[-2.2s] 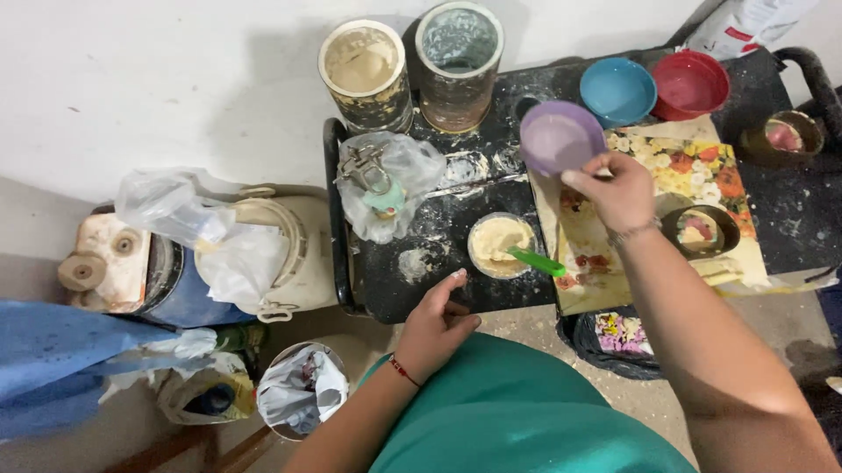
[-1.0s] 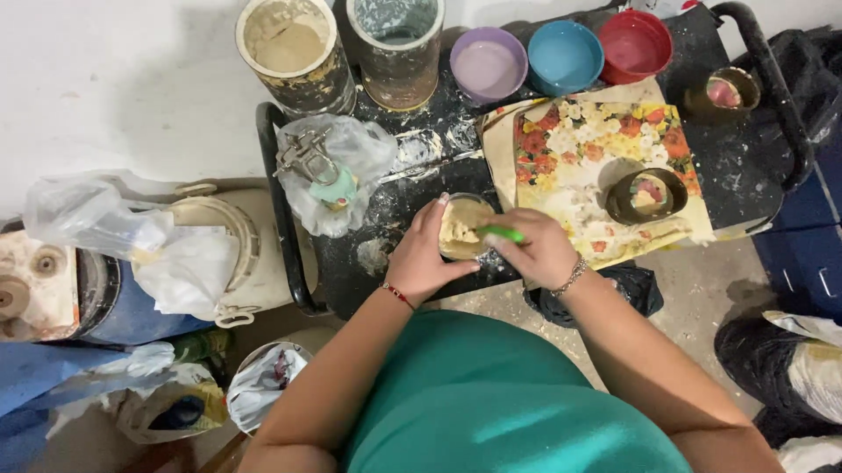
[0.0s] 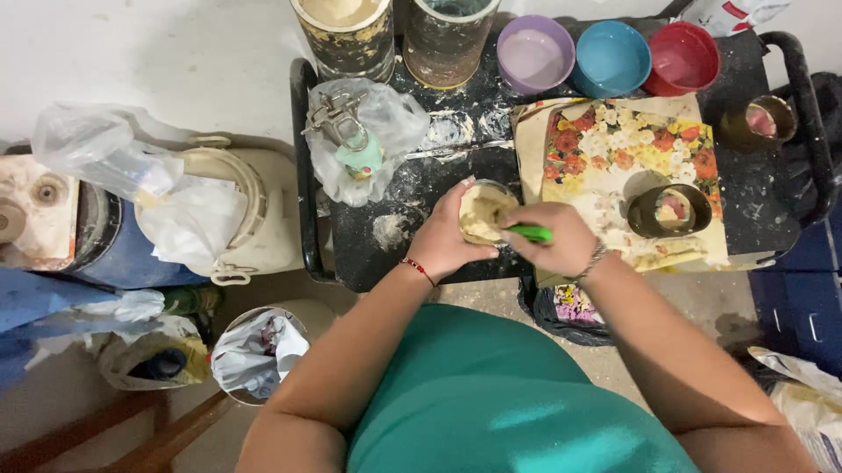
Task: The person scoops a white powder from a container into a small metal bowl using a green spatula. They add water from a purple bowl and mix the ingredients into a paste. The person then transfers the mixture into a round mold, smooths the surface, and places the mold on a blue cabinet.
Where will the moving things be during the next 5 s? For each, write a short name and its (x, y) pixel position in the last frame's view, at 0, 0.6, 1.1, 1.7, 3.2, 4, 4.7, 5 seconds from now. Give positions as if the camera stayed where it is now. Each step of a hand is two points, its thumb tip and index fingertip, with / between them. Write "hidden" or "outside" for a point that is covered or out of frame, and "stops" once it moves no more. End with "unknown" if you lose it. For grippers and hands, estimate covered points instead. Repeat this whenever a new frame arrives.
small metal mixing bowl: (487, 213) (489, 224) (535, 254) (505, 210) (592, 236) (591, 225) (608, 238) (609, 239)
green spatula: (521, 230) (535, 225) (536, 225) (552, 196) hidden hidden hidden (659, 232)
left hand: (497, 257)/(468, 183) (497, 266)/(465, 190) (524, 235)/(525, 207) (480, 190)/(492, 172) (555, 205)/(576, 198) (567, 197)/(582, 191) (581, 207)/(591, 201) (583, 206)/(598, 203)
right hand: (506, 229)/(501, 223) (553, 217)/(546, 212) (563, 202)/(558, 202) (584, 206)/(587, 206) (652, 238)/(662, 236) (657, 244)/(664, 262) (676, 224)/(686, 244) (666, 232)/(678, 245)

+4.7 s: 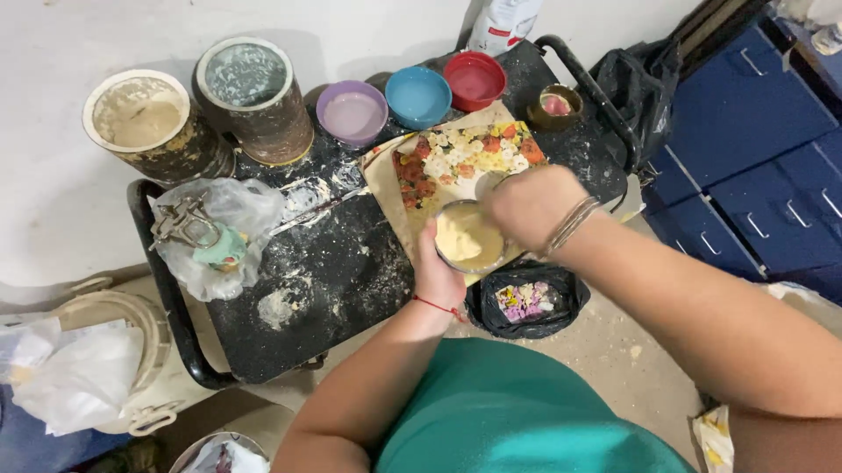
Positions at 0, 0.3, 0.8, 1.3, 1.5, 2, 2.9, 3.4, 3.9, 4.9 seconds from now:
small metal mixing bowl: (468, 236) (470, 238) (459, 232) (459, 234) (466, 235) (455, 231) (476, 233) (497, 261) (499, 261) (469, 236)
green spatula: hidden (488, 218) hidden hidden hidden (499, 234) (505, 242) (483, 241) (483, 228) hidden
left hand: (432, 220)/(446, 210) (435, 218)/(452, 210) (429, 214)/(440, 205) (425, 216)/(439, 206) (429, 219)/(444, 208) (417, 213)/(439, 204) (441, 206)/(457, 201) (459, 218)/(489, 221) (470, 232)/(482, 223) (437, 221)/(452, 206)
right hand: (497, 207)/(513, 220) (497, 215)/(510, 222) (504, 234)/(511, 246) (506, 232)/(516, 237) (492, 226)/(507, 224) (516, 230)/(522, 223) (534, 248)/(537, 263) (506, 229)/(504, 226) (508, 214)/(503, 203) (521, 227)/(532, 233)

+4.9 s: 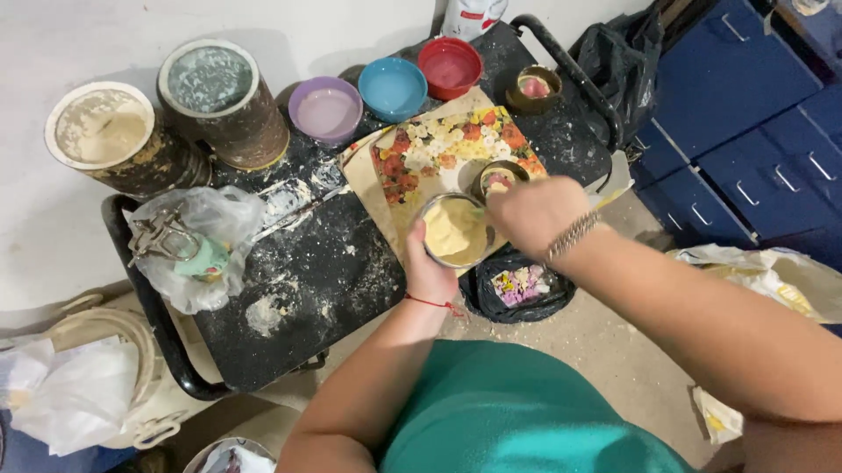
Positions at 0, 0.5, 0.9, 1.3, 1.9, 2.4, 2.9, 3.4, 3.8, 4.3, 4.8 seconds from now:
small metal mixing bowl: (454, 230) (470, 228) (485, 226) (488, 222) (516, 230) (505, 202) (488, 186) (500, 193) (507, 193) (500, 186) (474, 199)
green spatula: hidden hidden (504, 203) (533, 216) (575, 234) (603, 189) (557, 193) (492, 156) (490, 157) (527, 173) (521, 208)
left hand: (420, 218)/(434, 200) (439, 216)/(447, 203) (448, 213)/(459, 199) (459, 208)/(470, 195) (484, 220)/(496, 205) (471, 191)/(486, 179) (451, 174)/(460, 161) (477, 174)/(481, 159) (478, 182)/(482, 171) (479, 182)/(462, 172) (446, 195)/(431, 188)
right hand: (502, 218)/(515, 223) (511, 233)/(520, 239) (522, 220)/(528, 233) (544, 226)/(549, 233) (593, 223)/(600, 219) (630, 185)/(617, 180) (584, 186)/(579, 194) (518, 134)/(510, 136) (513, 134)/(506, 131) (537, 170)/(547, 174) (537, 205)/(534, 202)

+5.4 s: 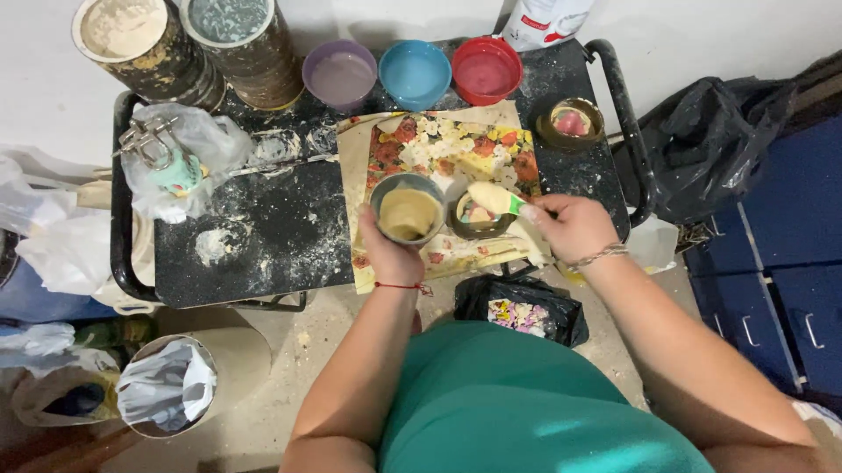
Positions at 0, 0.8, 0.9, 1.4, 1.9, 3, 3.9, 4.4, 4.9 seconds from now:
small metal mixing bowl: (408, 210) (452, 211) (444, 211) (423, 205) (427, 207) (458, 215) (396, 202) (408, 200) (456, 208)
green spatula: (512, 204) (479, 212) (471, 235) (513, 204) (512, 205) (473, 252) (507, 205) (511, 205) (495, 209)
left hand: (361, 208)/(389, 195) (427, 196)/(422, 180) (415, 196)/(413, 182) (378, 201)/(400, 183) (384, 199)/(399, 180) (429, 202)/(429, 178) (347, 197)/(365, 177) (363, 194)/(377, 177) (421, 189)/(437, 175)
right hand: (527, 214)/(526, 212) (499, 222)/(492, 216) (491, 240)/(489, 232) (526, 220)/(525, 217) (531, 221)/(525, 206) (487, 261)/(480, 248) (523, 220)/(516, 210) (531, 219)/(521, 209) (517, 224)/(508, 208)

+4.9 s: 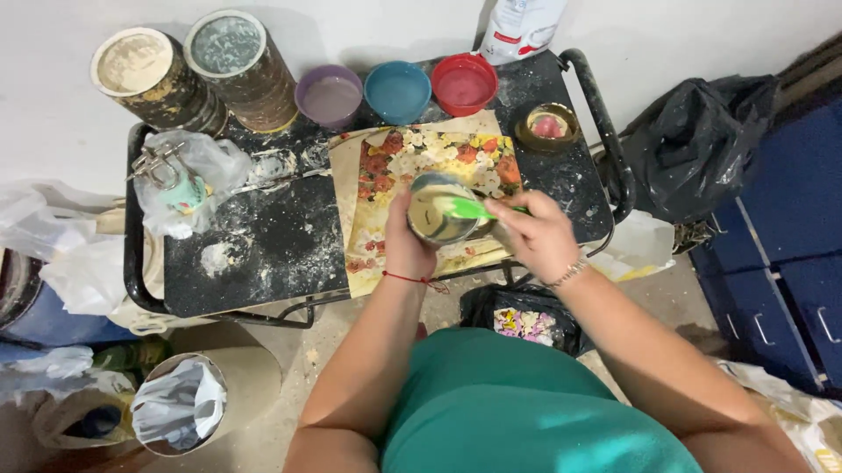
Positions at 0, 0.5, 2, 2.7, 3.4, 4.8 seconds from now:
small metal mixing bowl: (442, 210) (437, 226) (486, 209) (446, 204) (441, 205) (300, 227)
green spatula: (479, 209) (499, 235) (479, 244) (516, 214) (482, 245) (350, 193)
left hand: (407, 193)/(424, 181) (414, 201)/(423, 191) (431, 222)/(461, 177) (428, 181)/(428, 171) (415, 195)/(411, 180) (284, 247)/(282, 233)
right hand: (501, 223)/(491, 208) (529, 246)/(522, 242) (501, 278)/(487, 265) (548, 223)/(535, 208) (513, 256)/(493, 258) (359, 216)/(359, 215)

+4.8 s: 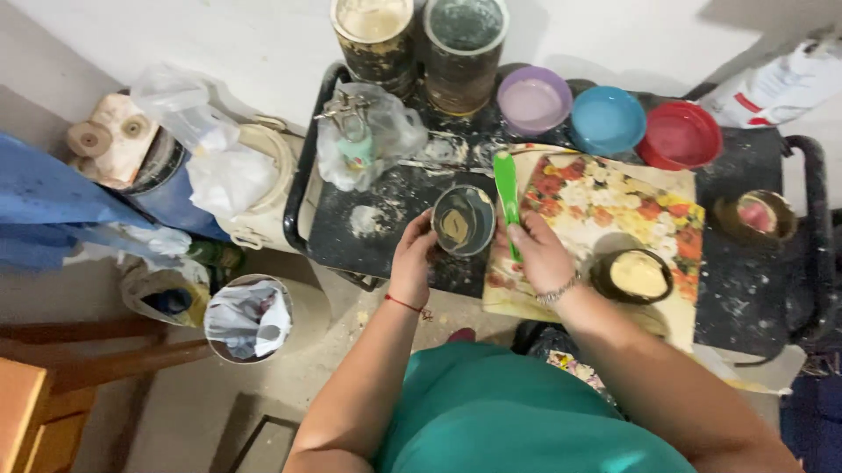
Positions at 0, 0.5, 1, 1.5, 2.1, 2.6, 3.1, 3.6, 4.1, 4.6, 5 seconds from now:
small metal mixing bowl: (463, 221) (446, 207) stops
green spatula: (508, 200) (444, 207) (436, 206) stops
round brass mold: (633, 276) (633, 276) (633, 276) (612, 272) (627, 266) stops
left hand: (436, 232)/(434, 216) (434, 264)/(430, 251) (579, 283)/(571, 264) (597, 269)/(572, 261) (609, 260)/(584, 254) (603, 259)/(582, 259) (621, 267)/(593, 255) (609, 263)/(586, 256) stops
right hand: (515, 228)/(510, 226) (487, 232)/(477, 219) (697, 284)/(705, 308) (652, 281)/(645, 275) (665, 283)/(659, 280) (659, 287)/(651, 285) (666, 292)/(658, 288) (657, 294)/(648, 292) (661, 291)/(653, 289) (665, 289)/(655, 287) (664, 287)/(655, 282)

